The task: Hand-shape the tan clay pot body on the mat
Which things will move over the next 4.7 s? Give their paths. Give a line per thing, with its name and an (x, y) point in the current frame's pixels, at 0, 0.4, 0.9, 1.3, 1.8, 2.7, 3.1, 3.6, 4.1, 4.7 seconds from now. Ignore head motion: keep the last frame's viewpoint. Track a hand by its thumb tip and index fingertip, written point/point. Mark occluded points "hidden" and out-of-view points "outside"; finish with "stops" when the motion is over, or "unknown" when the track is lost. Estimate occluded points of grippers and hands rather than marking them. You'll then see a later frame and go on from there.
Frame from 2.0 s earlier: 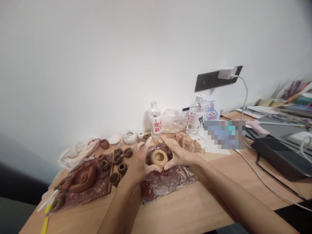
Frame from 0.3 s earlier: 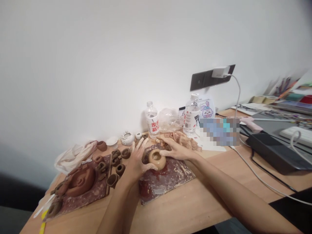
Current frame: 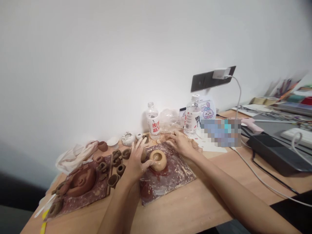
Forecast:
left hand: (151, 159)/(149, 141) (150, 157)/(148, 141) (147, 155)/(147, 140) (147, 156)/(147, 142) (147, 155)/(147, 139) (147, 154)/(148, 143) (147, 154)/(148, 143) (147, 154)/(148, 144) (147, 154)/(147, 143) (143, 151)/(145, 141)
right hand: (168, 141)/(165, 137) (164, 143)/(165, 144) (169, 152)/(162, 146) (163, 142)/(158, 144) (173, 150)/(160, 147) (176, 172)/(162, 166) (175, 173)/(161, 168) (174, 167)/(160, 162) (176, 164)/(161, 154) (189, 146)/(190, 142)

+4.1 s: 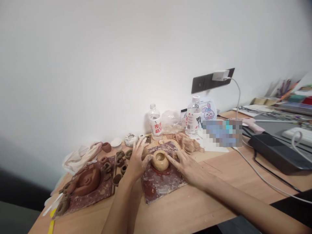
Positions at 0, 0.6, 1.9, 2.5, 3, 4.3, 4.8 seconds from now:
right hand: (179, 163)/(164, 154) (191, 146)/(192, 142) (184, 145)/(188, 149) (186, 146)/(188, 149) (184, 146)/(188, 147) (171, 145)/(169, 144) (174, 138)/(173, 140)

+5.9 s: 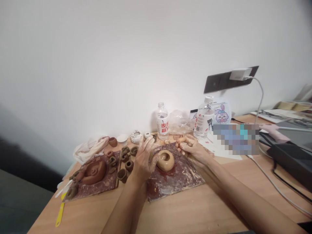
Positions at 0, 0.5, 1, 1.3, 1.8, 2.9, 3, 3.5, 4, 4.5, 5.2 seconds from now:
left hand: (156, 155)/(157, 143) (154, 154)/(156, 145) (150, 151)/(154, 145) (156, 153)/(157, 142) (163, 156)/(162, 147) (163, 169)/(166, 163) (163, 173)/(167, 168) (162, 177)/(165, 169) (154, 162)/(152, 156) (154, 150)/(148, 140) (156, 157)/(155, 148)
right hand: (179, 146)/(178, 144) (181, 138)/(182, 147) (175, 135)/(176, 144) (177, 138)/(181, 154) (169, 150)/(172, 154) (166, 168)/(170, 170) (166, 170)/(170, 172) (168, 172)/(170, 175) (175, 153)/(175, 154) (167, 147)/(168, 152) (170, 154)/(170, 157)

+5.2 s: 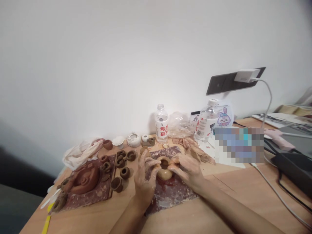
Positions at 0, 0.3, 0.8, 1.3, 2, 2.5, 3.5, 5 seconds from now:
left hand: (154, 166)/(154, 156) (158, 171)/(162, 167) (160, 171)/(163, 167) (157, 171)/(160, 163) (161, 172)/(164, 168) (165, 178)/(167, 174) (138, 158)/(128, 150) (152, 169)/(152, 162)
right hand: (170, 165)/(170, 167) (171, 166)/(165, 162) (175, 161)/(175, 176) (174, 163)/(173, 172) (175, 164)/(174, 171) (166, 175)/(171, 184) (180, 144)/(182, 149) (169, 167)/(166, 164)

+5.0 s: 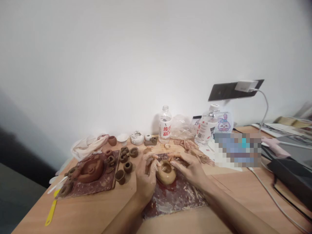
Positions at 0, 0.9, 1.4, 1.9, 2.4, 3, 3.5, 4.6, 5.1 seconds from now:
left hand: (156, 161)/(156, 155) (148, 158)/(149, 154) (142, 178)/(150, 180) (145, 178)/(148, 177) (142, 177)/(146, 179) (171, 170)/(168, 158) (171, 175)/(169, 162) (164, 172)/(166, 163) (164, 173)/(166, 164)
right hand: (171, 161)/(168, 159) (178, 161)/(174, 160) (179, 152)/(179, 155) (177, 154)/(177, 157) (178, 154)/(178, 157) (175, 160)/(171, 162) (177, 161)/(177, 170) (177, 161)/(174, 172) (179, 161)/(178, 171)

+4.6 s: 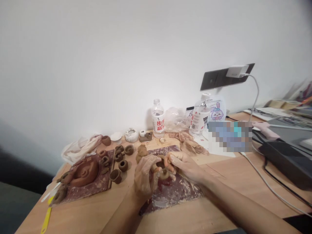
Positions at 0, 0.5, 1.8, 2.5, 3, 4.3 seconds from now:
right hand: (169, 156)/(167, 167) (171, 157)/(170, 166) (164, 167)/(161, 172) (162, 167)/(160, 169) (163, 165)/(161, 170) (162, 163)/(162, 170)

